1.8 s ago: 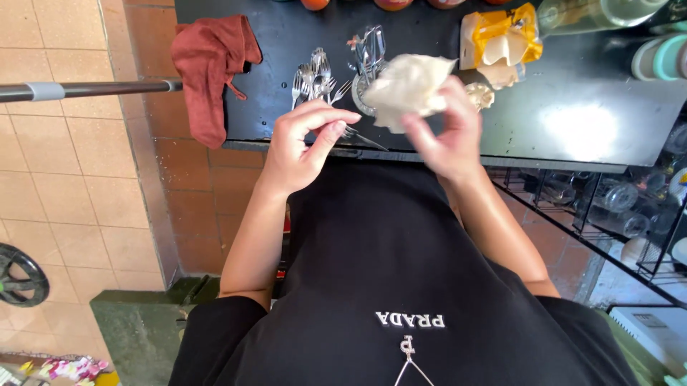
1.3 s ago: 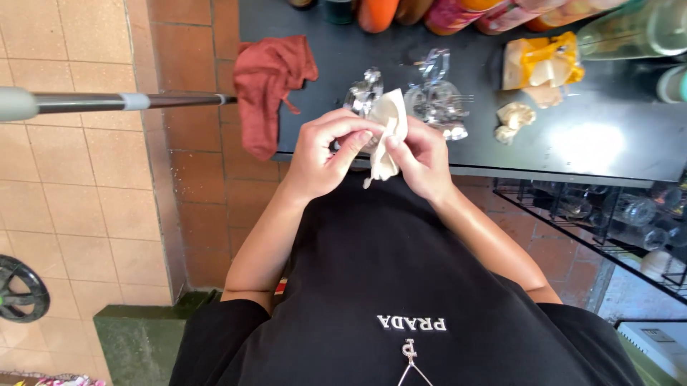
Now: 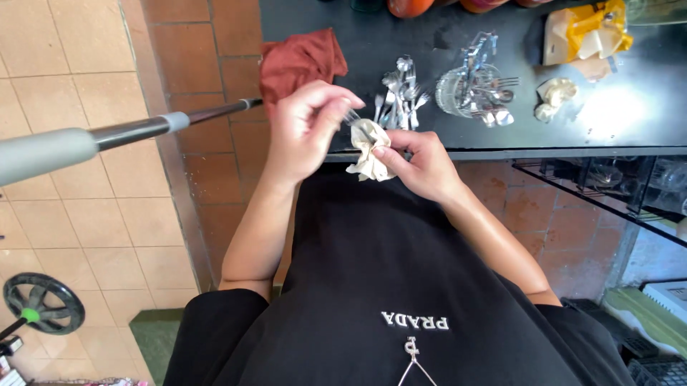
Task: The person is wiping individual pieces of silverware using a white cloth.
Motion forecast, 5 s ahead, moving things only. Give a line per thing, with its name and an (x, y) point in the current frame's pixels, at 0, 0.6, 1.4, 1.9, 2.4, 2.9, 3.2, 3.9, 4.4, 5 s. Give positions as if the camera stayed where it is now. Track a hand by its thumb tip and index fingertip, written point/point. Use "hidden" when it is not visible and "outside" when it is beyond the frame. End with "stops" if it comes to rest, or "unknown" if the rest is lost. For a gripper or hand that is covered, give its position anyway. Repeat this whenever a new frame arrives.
white wiping cloth: (368, 150) (437, 149) (520, 85) (470, 105) (443, 107) (424, 80) (358, 132) (489, 72) (548, 40) (515, 56)
silver fork: (359, 125) (435, 120) (530, 84) (485, 106) (431, 130) (370, 95) (383, 105) (480, 101) (474, 45) (510, 82)
left hand: (342, 102)/(351, 105) (425, 74)/(431, 80) (491, 157)/(486, 150) (459, 139)/(446, 148) (414, 165)/(402, 179) (363, 153)/(369, 179) (370, 160)/(375, 171) (456, 138)/(440, 160) (463, 103)/(462, 135) (501, 114)/(485, 144)
right hand: (375, 150)/(369, 142) (445, 150)/(437, 142) (546, 74)/(532, 62) (485, 112)/(493, 118) (458, 99)/(451, 89) (448, 78)/(430, 61) (368, 130)/(352, 129) (525, 59)/(500, 45) (583, 45)/(557, 18) (534, 48)/(508, 41)

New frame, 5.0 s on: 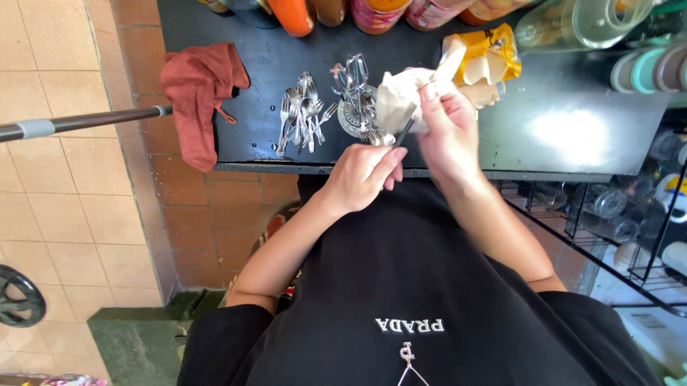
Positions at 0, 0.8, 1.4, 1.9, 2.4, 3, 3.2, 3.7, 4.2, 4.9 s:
white wiping cloth: (413, 93) (438, 66) (277, 123) (330, 92) (434, 72) (386, 108) (419, 87) (475, 58) (394, 112) (302, 118)
silver fork: (412, 118) (371, 131) (284, 124) (313, 133) (360, 129) (397, 92) (410, 107) (412, 112) (398, 104) (328, 100)
left hand: (401, 150)/(395, 175) (347, 160)/(343, 184) (263, 161)/(276, 184) (289, 169)/(293, 189) (332, 163)/(336, 186) (375, 147)/(382, 171) (385, 149)/(388, 171) (385, 153)/(384, 172) (373, 143)/(379, 167) (302, 151)/(309, 173)
right hand: (428, 88)/(407, 78) (450, 61)/(442, 35) (280, 121)/(277, 83) (332, 102)/(344, 56) (463, 75)/(456, 46) (385, 122)/(399, 102) (421, 91)/(424, 70) (495, 61)/(490, 41) (444, 121)/(400, 92) (318, 120)/(295, 126)

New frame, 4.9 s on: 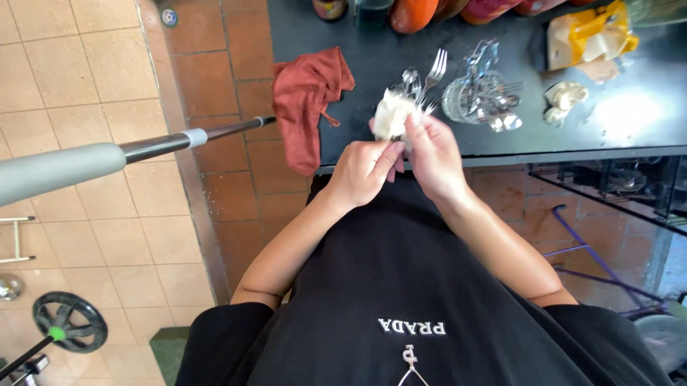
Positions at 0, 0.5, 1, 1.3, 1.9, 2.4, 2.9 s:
white wiping cloth: (394, 115) (446, 59) (471, 72) (452, 116) (593, 58) (574, 62) (557, 102)
silver fork: (423, 94) (416, 115) (432, 102) (485, 98) (523, 121) (501, 107) (403, 121)
left hand: (399, 145)/(398, 168) (389, 152)/(384, 179) (412, 148)/(410, 176) (462, 149)/(450, 178) (499, 163)/(491, 185) (479, 152)/(475, 173) (404, 144)/(386, 156)
right hand: (413, 114)/(384, 123) (466, 66)/(445, 47) (488, 82)/(466, 67) (467, 118)/(446, 128) (635, 67)/(617, 38) (601, 66)/(581, 51) (575, 103)/(577, 83)

